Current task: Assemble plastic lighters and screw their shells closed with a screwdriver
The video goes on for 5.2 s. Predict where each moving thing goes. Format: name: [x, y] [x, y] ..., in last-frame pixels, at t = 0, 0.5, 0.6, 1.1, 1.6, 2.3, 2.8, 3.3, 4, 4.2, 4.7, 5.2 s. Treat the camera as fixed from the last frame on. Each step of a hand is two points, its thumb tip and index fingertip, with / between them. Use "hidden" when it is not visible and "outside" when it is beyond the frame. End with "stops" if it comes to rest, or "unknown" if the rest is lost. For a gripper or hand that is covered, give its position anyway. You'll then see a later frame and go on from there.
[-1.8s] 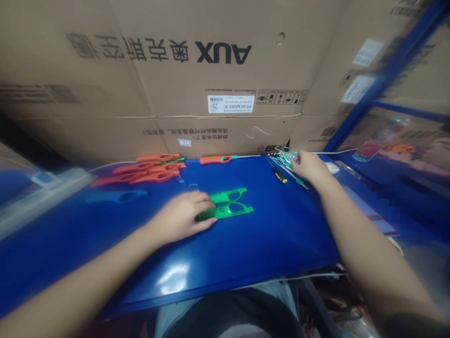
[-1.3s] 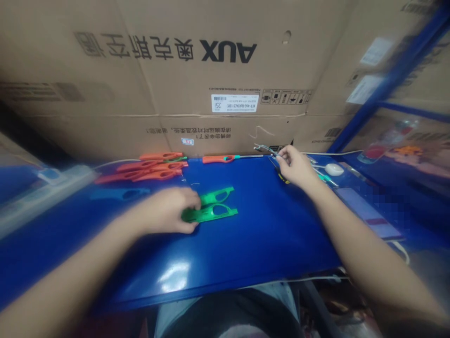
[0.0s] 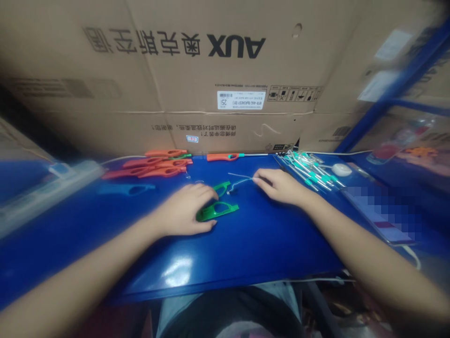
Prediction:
metal lighter tube with teal tip and wires: [259, 179] [245, 190] [244, 191] [248, 198] [245, 204] [248, 202] [244, 204] [243, 206] [246, 207] [245, 207] [252, 206] [258, 205]
left hand: [215, 222]/[219, 203] [218, 208]/[217, 197] [216, 205]/[216, 198] [214, 200]/[218, 195] [215, 201]/[219, 196] [215, 206]/[217, 204] [214, 206]/[216, 206] [214, 206]/[216, 207] [214, 206]/[216, 208] [214, 207]/[216, 208] stops
right hand: [254, 180]/[255, 185] [245, 190]/[237, 190] [245, 192]/[236, 193] [241, 203]/[239, 202] [242, 205]/[234, 207] [240, 206]/[236, 208] [237, 209]/[233, 210] [237, 210]/[233, 211] [237, 211]/[236, 214] [236, 210]/[236, 215] [241, 209]/[242, 210] [232, 216]/[231, 213]

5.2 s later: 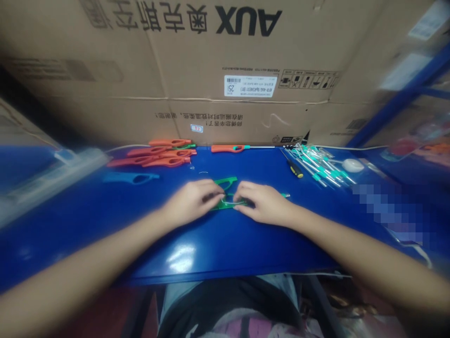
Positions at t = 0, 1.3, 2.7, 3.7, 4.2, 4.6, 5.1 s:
left hand: [222, 197]/[225, 196] [223, 198]/[225, 197] [221, 199]/[224, 199] [222, 200]/[224, 200] [224, 202]/[230, 201] [227, 204]/[232, 202] [226, 214]/[235, 202]
right hand: [236, 208]/[235, 205] [239, 211]/[239, 206] [242, 196]/[244, 197] [245, 202]/[252, 204] [247, 201]/[248, 202] [234, 205]/[235, 204] [239, 205]/[241, 207]

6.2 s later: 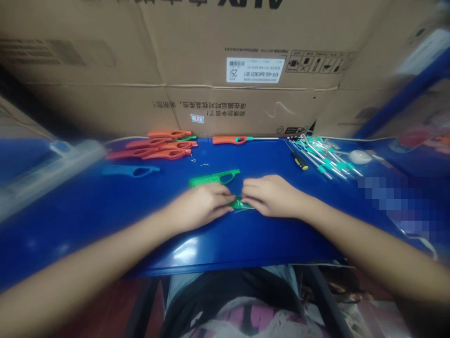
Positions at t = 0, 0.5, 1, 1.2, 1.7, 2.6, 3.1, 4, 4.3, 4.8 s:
left hand: [232, 210]/[237, 203] [232, 210]/[234, 203] [228, 205]/[233, 195] [227, 204]/[235, 198] [226, 203]/[235, 200] [226, 200]/[233, 199] stops
right hand: [244, 200]/[248, 201] [250, 199]/[251, 201] [246, 211]/[238, 205] [244, 206]/[242, 206] [262, 201]/[258, 189] [260, 197]/[264, 197] [258, 197]/[258, 193] [250, 200]/[255, 197] [249, 200]/[255, 197] [249, 198]/[247, 201]

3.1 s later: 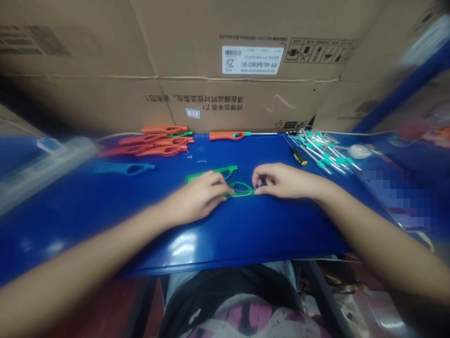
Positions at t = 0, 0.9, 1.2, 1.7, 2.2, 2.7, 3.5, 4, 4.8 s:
right hand: [256, 193]/[257, 189] [248, 197]/[253, 194] [247, 197]/[253, 194] [247, 195]/[245, 197] [250, 193]/[247, 194] [245, 191]/[246, 192] [248, 191]/[245, 193] [247, 191]/[244, 194] [253, 189]/[260, 189]

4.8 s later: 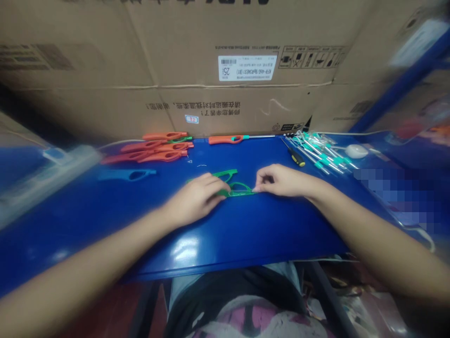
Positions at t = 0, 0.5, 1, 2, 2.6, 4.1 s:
right hand: [253, 192]/[259, 192] [247, 192]/[245, 190] [245, 195]/[243, 193] [246, 196]/[243, 195] [291, 146]/[286, 144] [308, 148]/[312, 142]

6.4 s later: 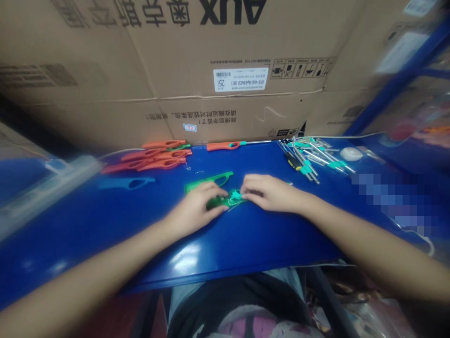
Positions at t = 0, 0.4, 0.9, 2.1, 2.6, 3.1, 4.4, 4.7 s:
right hand: [243, 197]/[243, 200] [243, 199]/[243, 202] [243, 201]/[244, 203] [240, 202]/[239, 200] [238, 203]/[236, 190] [238, 204]/[234, 196] [240, 207]/[230, 198] [240, 208]/[228, 198]

